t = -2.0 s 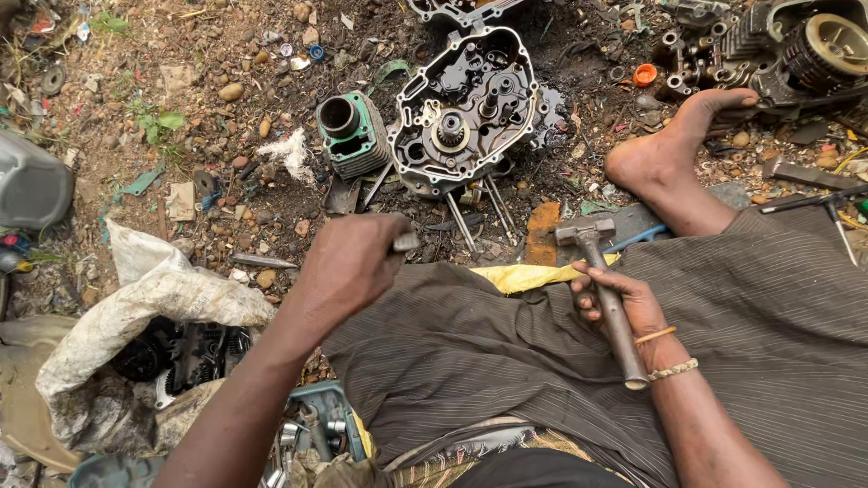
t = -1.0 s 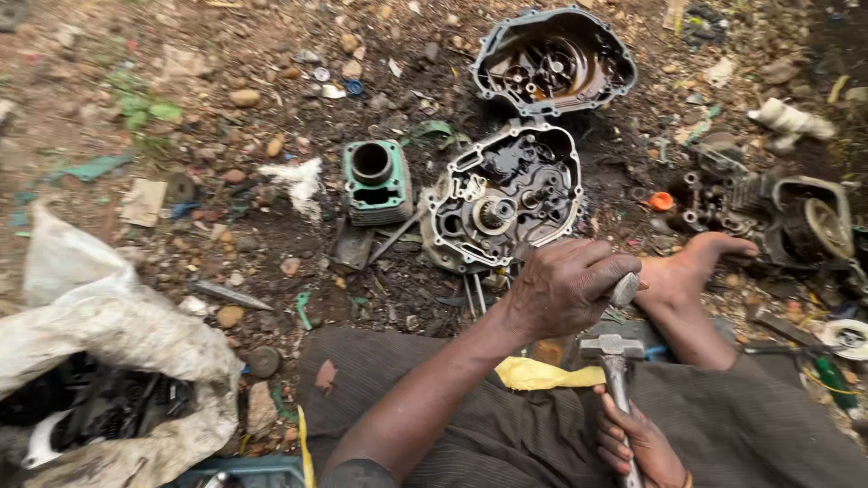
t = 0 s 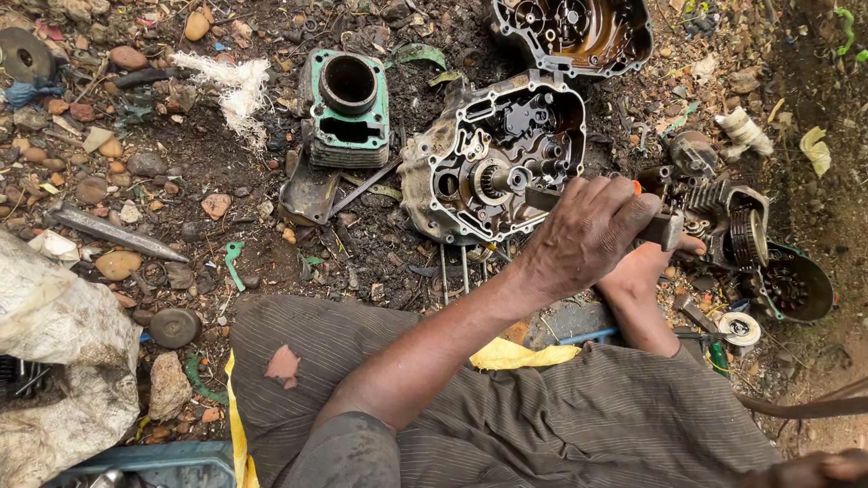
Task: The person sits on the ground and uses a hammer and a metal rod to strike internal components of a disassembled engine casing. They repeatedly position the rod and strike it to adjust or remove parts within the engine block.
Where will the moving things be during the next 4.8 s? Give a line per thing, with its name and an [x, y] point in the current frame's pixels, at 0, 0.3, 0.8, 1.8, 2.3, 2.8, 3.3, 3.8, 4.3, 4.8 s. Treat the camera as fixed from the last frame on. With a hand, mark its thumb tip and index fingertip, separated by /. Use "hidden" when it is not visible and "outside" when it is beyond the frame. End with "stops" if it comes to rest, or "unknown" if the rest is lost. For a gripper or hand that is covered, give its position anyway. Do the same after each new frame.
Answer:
steel hammer: [729, 353] [733, 297] [753, 300] [776, 427] [774, 417] [743, 385] [571, 384] [542, 402] [518, 392] [477, 360]
flat steel chisel: [599, 214] [596, 211] [601, 216] [601, 201] [595, 205] [583, 228] [345, 207] [217, 246] [140, 232] outside
left hand: [635, 223]/[653, 200] [635, 218]/[649, 196] [631, 219]/[639, 201] [611, 206]/[631, 182] [610, 206]/[625, 191] [606, 229]/[620, 214] [376, 188]/[373, 183] [235, 249]/[213, 243] [178, 225]/[167, 231] outside/[804, 484]
right hand: [597, 205]/[614, 201] [712, 341]/[704, 355] [734, 344]/[722, 347] [814, 346]/[773, 355] [772, 349]/[740, 345] [696, 420]/[673, 409] [576, 372]/[560, 392] [547, 366]/[534, 381] [520, 352]/[509, 369] [485, 312]/[475, 330]

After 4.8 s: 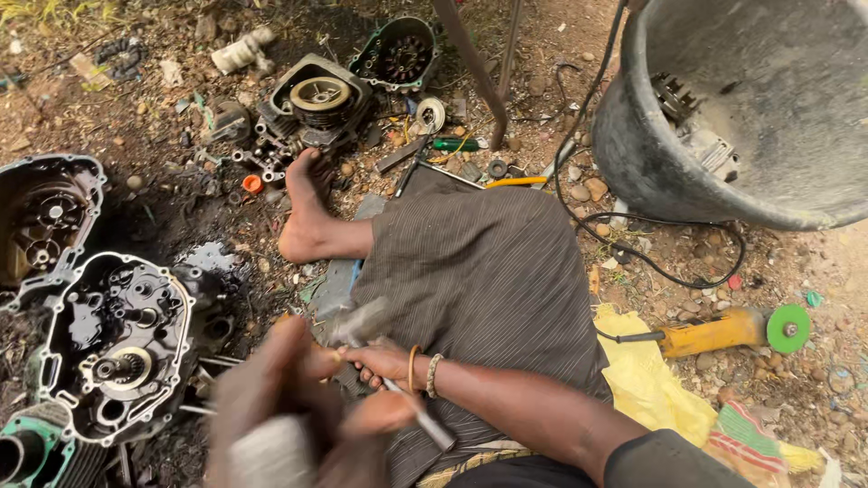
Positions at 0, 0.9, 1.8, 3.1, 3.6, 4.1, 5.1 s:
steel hammer: [387, 369] [440, 329] [451, 299] [341, 357] [337, 264] [419, 280] [274, 268]
flat steel chisel: [278, 420] [208, 345] [192, 313] [190, 309] [198, 311] [200, 310] [201, 296]
left hand: [377, 373]/[299, 317] [241, 346]/[212, 320] [223, 285]/[198, 281] [208, 278]/[193, 279] [217, 279]/[197, 274] [237, 287]/[211, 278] [208, 274]/[205, 266]
right hand: [340, 350]/[357, 361] [411, 313]/[422, 330] [436, 287]/[441, 306] [308, 299]/[317, 288] [349, 319]/[367, 320] [429, 306]/[447, 315] [298, 312]/[321, 303]

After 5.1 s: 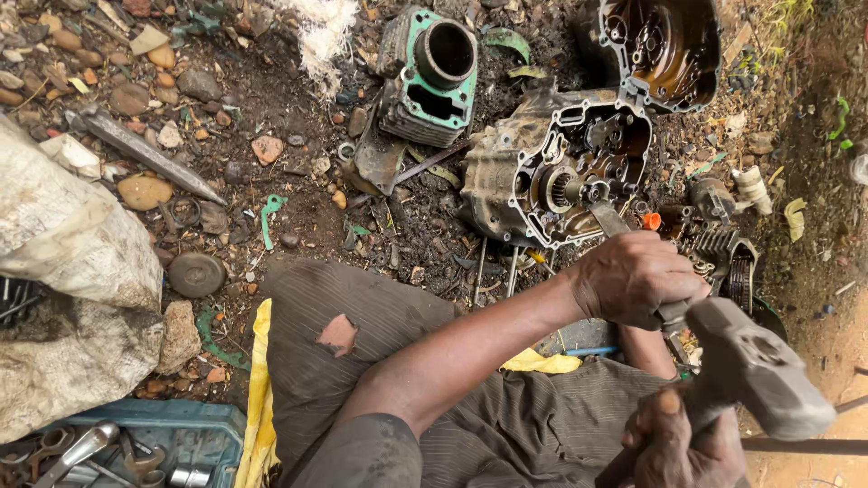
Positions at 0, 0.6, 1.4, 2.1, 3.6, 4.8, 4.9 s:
steel hammer: [726, 386] [732, 387] [745, 438] [788, 428] [805, 423] [608, 405] [612, 403]
flat steel chisel: [637, 260] [644, 252] [647, 256] [648, 239] [644, 236] [628, 257] [627, 256]
left hand: [696, 302]/[697, 292] [712, 292]/[702, 273] [701, 307]/[715, 285] [684, 262]/[693, 246] [683, 262]/[697, 245] [686, 288]/[684, 272] [682, 285]/[678, 272]
right hand: [671, 396]/[665, 404] [674, 406]/[667, 400] [679, 451]/[670, 449] [710, 415]/[696, 409] [742, 446]/[718, 437] [597, 420]/[584, 433] [602, 416]/[586, 429]

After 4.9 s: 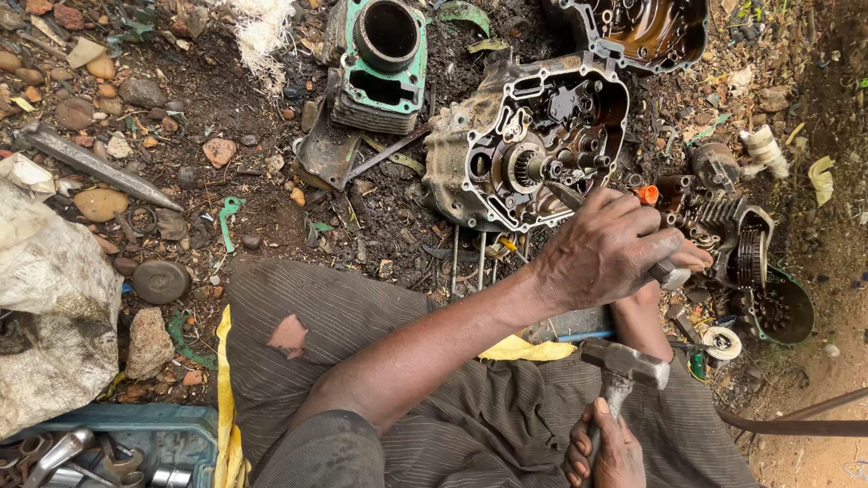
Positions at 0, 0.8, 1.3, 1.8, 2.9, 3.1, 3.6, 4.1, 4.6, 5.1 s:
steel hammer: [616, 386] [801, 382] [660, 461] [722, 438] [651, 423] [611, 409] [596, 398] [586, 386] [703, 414] [660, 412]
flat steel chisel: [613, 232] [625, 225] [624, 221] [626, 226] [605, 242] [600, 241] [587, 233] [577, 224] [591, 216] [584, 210]
left hand: [673, 259]/[667, 245] [674, 236]/[698, 217] [684, 245]/[687, 221] [676, 244]/[686, 228] [649, 269]/[686, 265] [638, 265]/[676, 258] [625, 269]/[658, 261] [618, 253]/[616, 239] [636, 247]/[613, 234] [616, 220]/[638, 202]
right hand: [605, 401]/[590, 414] [643, 295]/[636, 296] [593, 241]/[633, 231] [605, 217]/[622, 210] [621, 448]/[602, 452] [593, 429]/[578, 441] [580, 415]/[563, 428] [574, 398]/[554, 410] [686, 442]/[651, 428] [643, 431]/[616, 428]

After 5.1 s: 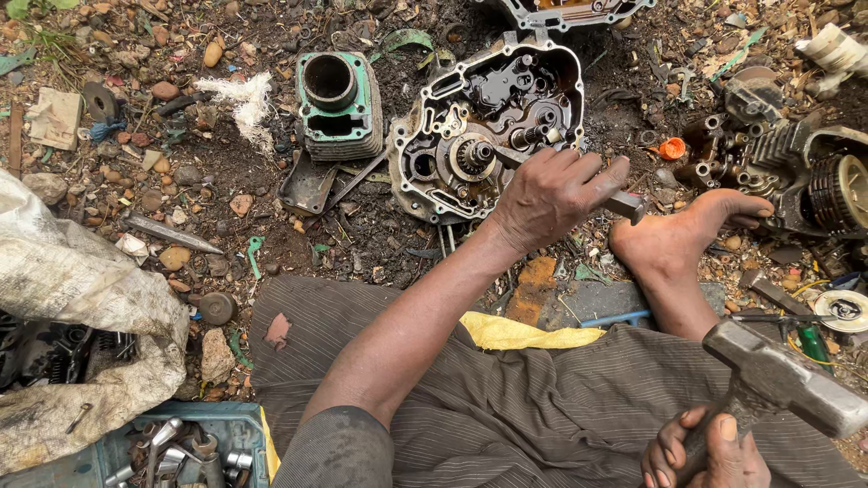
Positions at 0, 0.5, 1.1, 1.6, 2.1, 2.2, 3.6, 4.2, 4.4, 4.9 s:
steel hammer: [753, 400] [813, 392] [834, 462] [709, 347] [753, 363] [784, 371] [793, 399] [775, 312] [760, 253] [757, 253]
flat steel chisel: [567, 182] [562, 177] [572, 170] [567, 176] [555, 167] [531, 151] [568, 153] [574, 141] [562, 141] [496, 141]
left hand: [606, 183]/[623, 158] [616, 184]/[625, 159] [615, 167]/[624, 146] [610, 171]/[624, 158] [594, 167]/[599, 149] [596, 163]/[592, 145] [599, 138]/[608, 130] [609, 124]/[608, 120] [605, 121]/[602, 122] [561, 111]/[555, 107]
right hand: [733, 425]/[697, 423] [750, 227]/[690, 216] [765, 190]/[705, 168] [685, 355]/[654, 364] [744, 385]/[702, 386] [774, 388]/[723, 382] [736, 186]/[699, 191] [783, 214]/[729, 233] [771, 263]/[724, 285] [773, 254]/[727, 274]

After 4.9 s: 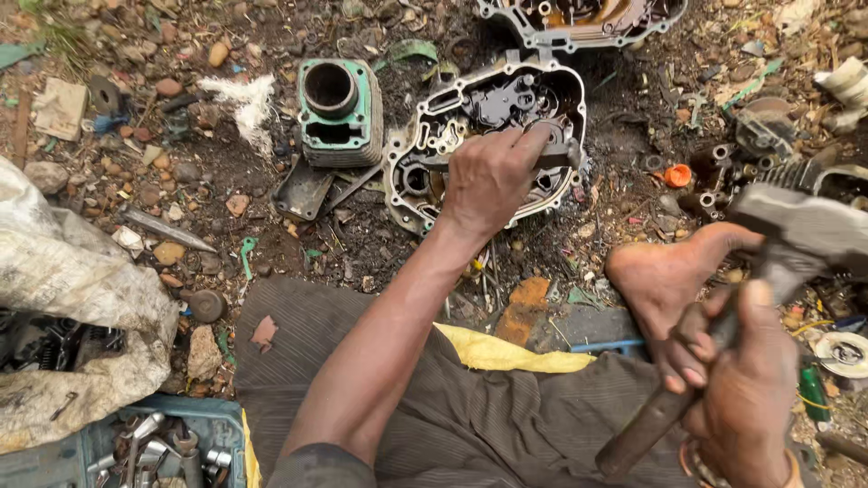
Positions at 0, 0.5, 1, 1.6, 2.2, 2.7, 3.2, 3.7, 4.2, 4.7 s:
steel hammer: [753, 296] [741, 459] outside outside outside [673, 460] [678, 441] [659, 433] stops
flat steel chisel: [495, 160] [541, 242] [560, 253] [538, 243] [549, 243] [556, 246] [569, 250] [551, 245] [559, 240] [556, 237]
left hand: [563, 134]/[557, 129] [567, 266]/[593, 257] [589, 289]/[604, 280] [592, 299]/[566, 270] [593, 292]/[578, 264] [584, 265]/[588, 254] [581, 271]/[584, 257] [579, 265]/[586, 259] [584, 255]/[576, 256] [584, 250]/[576, 255]
right hand: [769, 299]/[720, 314] [721, 476]/[674, 474] outside outside outside [630, 471]/[614, 465] [642, 454]/[620, 455] [631, 445]/[610, 448] [637, 431]/[611, 436] [641, 422]/[617, 420]

